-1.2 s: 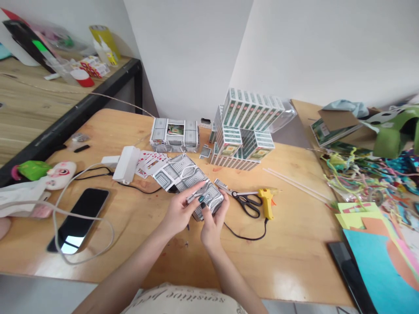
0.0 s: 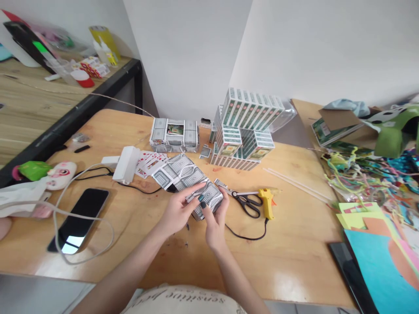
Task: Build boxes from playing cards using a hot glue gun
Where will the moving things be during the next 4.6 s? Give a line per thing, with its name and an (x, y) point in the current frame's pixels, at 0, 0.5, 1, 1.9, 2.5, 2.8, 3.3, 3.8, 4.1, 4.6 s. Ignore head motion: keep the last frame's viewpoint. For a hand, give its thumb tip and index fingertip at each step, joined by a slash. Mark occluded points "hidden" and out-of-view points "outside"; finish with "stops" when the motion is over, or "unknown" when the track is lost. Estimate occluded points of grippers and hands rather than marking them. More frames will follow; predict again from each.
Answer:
black-and-white patterned playing-card box: (188, 184) (188, 192) (182, 197) (177, 189) stops
yellow hot glue gun: (266, 201) (266, 201) (266, 201) (266, 201) (267, 201) (268, 194) (284, 199) (244, 207) (242, 203) (241, 203)
left hand: (201, 197)/(205, 183) (203, 191)/(210, 187) (203, 204)/(211, 190) (199, 211)/(194, 183) (203, 199)/(194, 178) (204, 198)/(194, 178) (203, 181)/(200, 171) (203, 180)/(204, 174) stops
right hand: (207, 205)/(219, 189) (217, 204)/(223, 188) (217, 203)/(214, 190) (212, 193)/(209, 185) (263, 209)/(274, 202) (264, 202)/(274, 194) (276, 207)/(276, 200) (238, 204)/(232, 208) (235, 200)/(231, 206) (232, 200)/(228, 207)

